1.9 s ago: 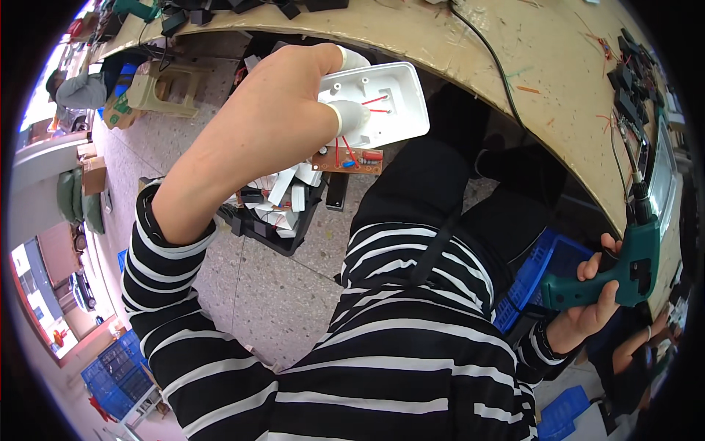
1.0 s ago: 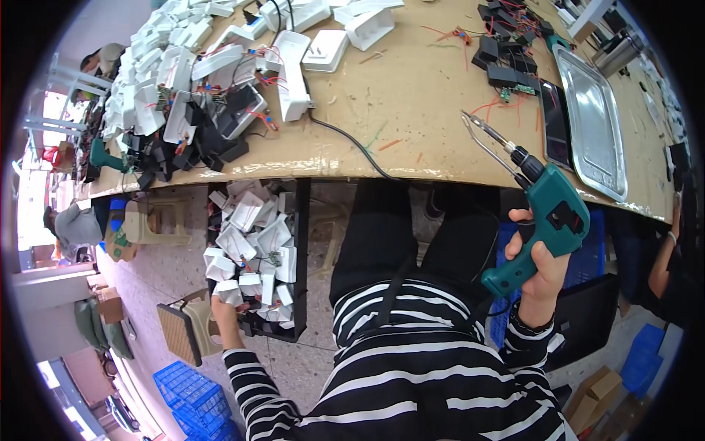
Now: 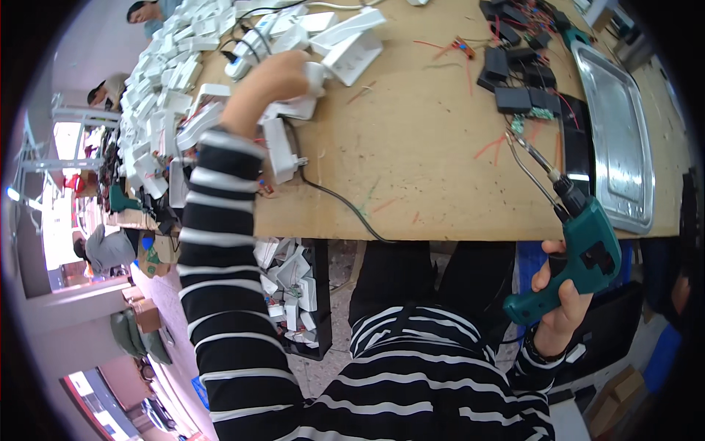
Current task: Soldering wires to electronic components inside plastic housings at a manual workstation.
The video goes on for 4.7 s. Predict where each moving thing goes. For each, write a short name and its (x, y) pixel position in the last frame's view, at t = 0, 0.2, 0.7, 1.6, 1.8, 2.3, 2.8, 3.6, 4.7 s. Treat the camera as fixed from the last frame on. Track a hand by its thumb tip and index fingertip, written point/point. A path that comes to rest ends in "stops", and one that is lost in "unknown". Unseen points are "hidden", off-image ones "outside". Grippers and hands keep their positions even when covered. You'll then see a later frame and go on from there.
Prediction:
green soldering gun: (588, 245) (593, 247) (601, 283) (613, 281) (613, 275) (614, 268) (612, 271) (565, 247) (541, 261)
white plastic housing: (297, 101) (287, 90) (433, 176) stops
circuit board with red wires and black battery: (515, 122) (515, 122) (515, 122) (514, 129) (514, 124) (469, 32) (372, 94) (377, 198) (429, 219)
left hand: (309, 86)/(299, 66) (292, 107)/(276, 60) (425, 205)/(422, 143) (491, 137)/(495, 137) (481, 137)/(481, 136) (436, 17)/(440, 12) (359, 92)/(358, 75) (393, 205)/(394, 185) (422, 228)/(435, 216)
right hand: (570, 284)/(569, 230) (575, 283)/(574, 230) (578, 316)/(586, 258) (594, 312)/(597, 260) (593, 305)/(596, 256) (596, 299)/(597, 249) (593, 303)/(594, 251) (548, 294)/(538, 229) (491, 283)/(527, 236)

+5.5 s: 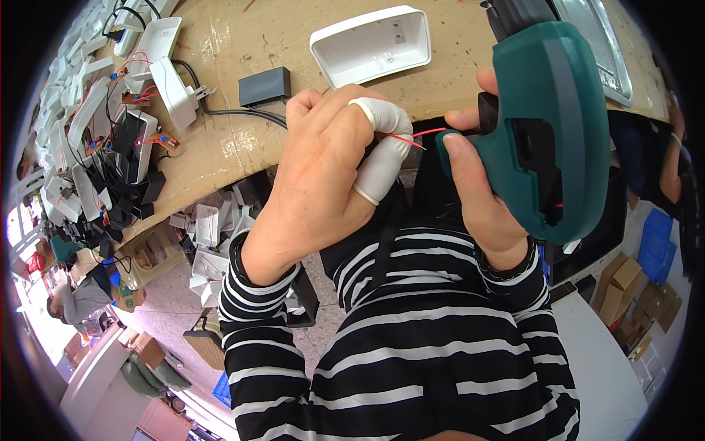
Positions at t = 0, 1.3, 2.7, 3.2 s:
green soldering gun: (549, 127) (555, 160) (542, 109) (610, 174)
circuit board with red wires and black battery: (390, 136) (388, 131) (400, 132) (377, 96)
left hand: (390, 142)/(396, 132) (395, 145)/(393, 132) (389, 134)/(393, 120) (382, 94)/(378, 82)
right hand: (455, 142)/(477, 79) (459, 146)/(477, 109) (454, 134)/(477, 78) (541, 192)/(579, 132)

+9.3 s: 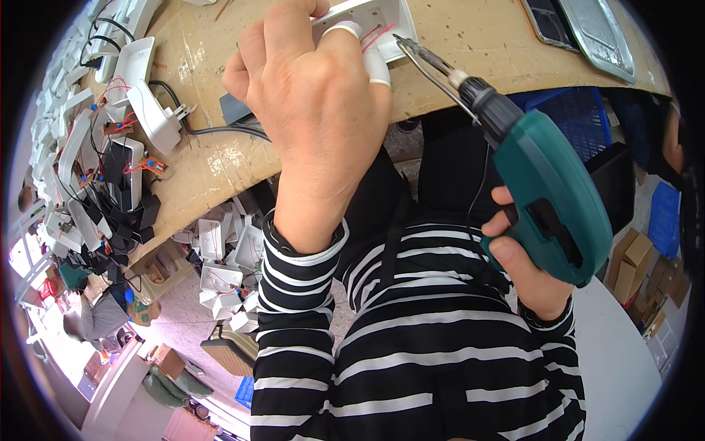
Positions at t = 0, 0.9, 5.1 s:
green soldering gun: (549, 193) (587, 221) (533, 160)
left hand: (364, 54)/(351, 36) (348, 65)/(359, 47) unknown
right hand: (488, 249)/(512, 185) (523, 265)/(550, 196) (476, 207)/(499, 169)

